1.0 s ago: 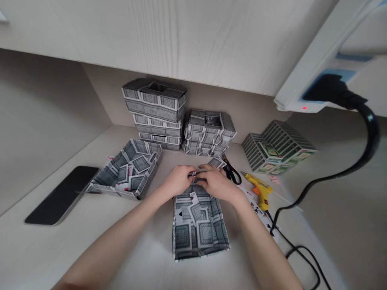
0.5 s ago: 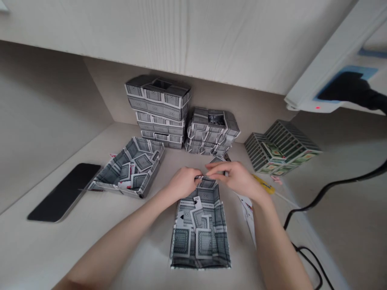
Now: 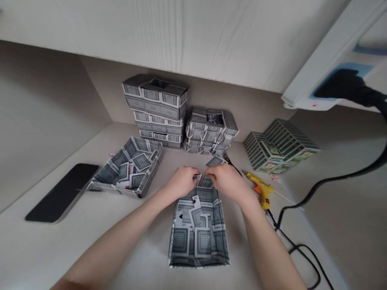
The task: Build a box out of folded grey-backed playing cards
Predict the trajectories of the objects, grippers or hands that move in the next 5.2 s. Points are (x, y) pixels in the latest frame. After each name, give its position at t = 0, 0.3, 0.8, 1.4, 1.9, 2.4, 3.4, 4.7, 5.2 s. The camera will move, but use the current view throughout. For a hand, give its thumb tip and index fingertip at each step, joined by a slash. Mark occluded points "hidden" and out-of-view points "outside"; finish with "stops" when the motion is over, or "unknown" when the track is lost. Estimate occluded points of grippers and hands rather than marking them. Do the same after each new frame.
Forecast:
open grey playing-card box: (199, 224) (198, 223) (196, 227) (197, 229) (196, 229) (195, 213) (197, 216) (215, 213) (209, 221)
folded eight of spades card: (197, 209) (197, 209) (197, 209) (197, 209) (197, 209) (194, 199) (195, 201) (221, 201) (214, 208)
left hand: (199, 180)/(200, 178) (199, 180)/(201, 177) (202, 179)/(202, 183) (199, 180)/(200, 179) (202, 177)/(198, 179) (196, 168)/(197, 169) (197, 176)/(196, 179) (198, 169)/(203, 162) (194, 165)/(203, 163)

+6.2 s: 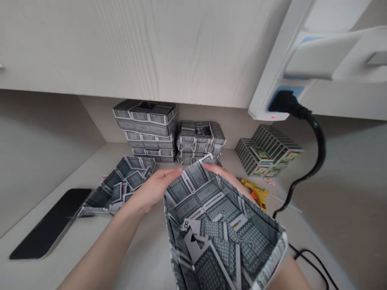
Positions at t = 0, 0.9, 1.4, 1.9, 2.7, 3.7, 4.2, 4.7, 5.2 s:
open grey playing-card box: (221, 227) (209, 227) (211, 230) (211, 230) (199, 232) (209, 205) stops
folded eight of spades card: (198, 248) (193, 223) (191, 233) (192, 231) (184, 226) (202, 208) stops
left hand: (184, 168)/(192, 177) (187, 178)/(186, 181) (187, 177)/(178, 188) (187, 175)/(192, 174) (183, 184)/(189, 180) (188, 176)/(187, 184) (185, 180)/(189, 183) (186, 179)/(186, 185) (185, 179)/(185, 186)
right hand: (205, 165)/(199, 171) (207, 165)/(203, 171) (204, 167)/(196, 173) (204, 166)/(194, 169) (197, 186)/(193, 178) (211, 191)/(204, 186) (207, 201)/(198, 198) (207, 217)/(201, 204) (199, 213)/(201, 208)

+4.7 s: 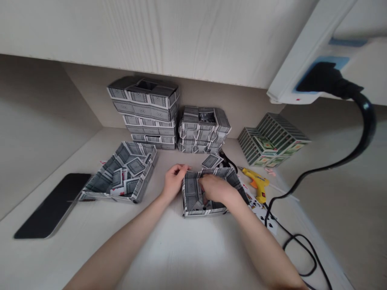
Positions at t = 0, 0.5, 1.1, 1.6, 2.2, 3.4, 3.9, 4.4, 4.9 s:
folded eight of spades card: (203, 196) (202, 196) (207, 170) (206, 161) (193, 169) (191, 169) (192, 169) (190, 171) (189, 170)
left hand: (187, 167)/(187, 173) (187, 166)/(186, 174) (185, 169)/(190, 169) (185, 168)/(189, 169) (185, 171)/(187, 174) (186, 170)/(188, 169) (185, 169)/(187, 178) (182, 167)/(188, 178) (180, 163)/(195, 167)
right hand: (208, 203)/(202, 191) (201, 200)/(202, 195) (213, 163)/(205, 169) (208, 159)/(209, 163) (200, 168)/(195, 170) (199, 170)/(195, 172) (198, 169)/(195, 170) (192, 170)/(196, 172) (187, 171)/(186, 173)

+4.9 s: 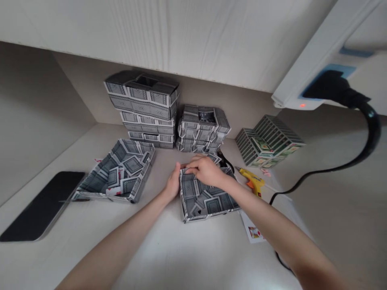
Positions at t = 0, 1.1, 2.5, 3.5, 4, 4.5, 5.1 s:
open grey playing-card box: (209, 196) (210, 196) (210, 197) (210, 198) (211, 196) (211, 194) (199, 186)
folded eight of spades card: (188, 171) (189, 171) (188, 172) (187, 175) (186, 175) (194, 176) (206, 179)
left hand: (179, 163)/(194, 168) (182, 161)/(191, 168) (184, 162)/(193, 168) (183, 162)/(194, 170) (182, 161)/(194, 169) (182, 163)/(192, 169) (187, 184)/(192, 170)
right hand: (186, 171)/(185, 173) (194, 169)/(190, 171) (193, 170)/(189, 173) (190, 174)/(188, 177) (190, 175)/(181, 174) (196, 171)/(185, 173) (209, 193)/(209, 180)

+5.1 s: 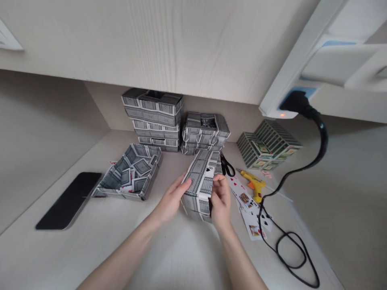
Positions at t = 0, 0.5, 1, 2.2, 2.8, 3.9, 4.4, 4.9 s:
open grey playing-card box: (201, 184) (191, 176) (193, 180) (192, 180) (192, 180) (190, 186) (205, 196) (204, 194)
folded eight of spades card: (208, 177) (201, 179) (202, 183) (202, 185) (202, 185) hidden hidden (196, 173)
left hand: (191, 181)/(196, 170) (183, 192)/(177, 173) (186, 194)/(177, 176) (181, 195)/(175, 177) (189, 194)/(177, 176) (168, 198)/(173, 183) (188, 178)/(192, 177) (195, 172)/(203, 171)
right hand: (211, 190)/(210, 179) (205, 187)/(193, 185) (207, 188)/(195, 193) (204, 188)/(208, 196) (201, 189)/(207, 195) (204, 199)/(198, 192) (195, 215)/(186, 216) (201, 175)/(199, 170)

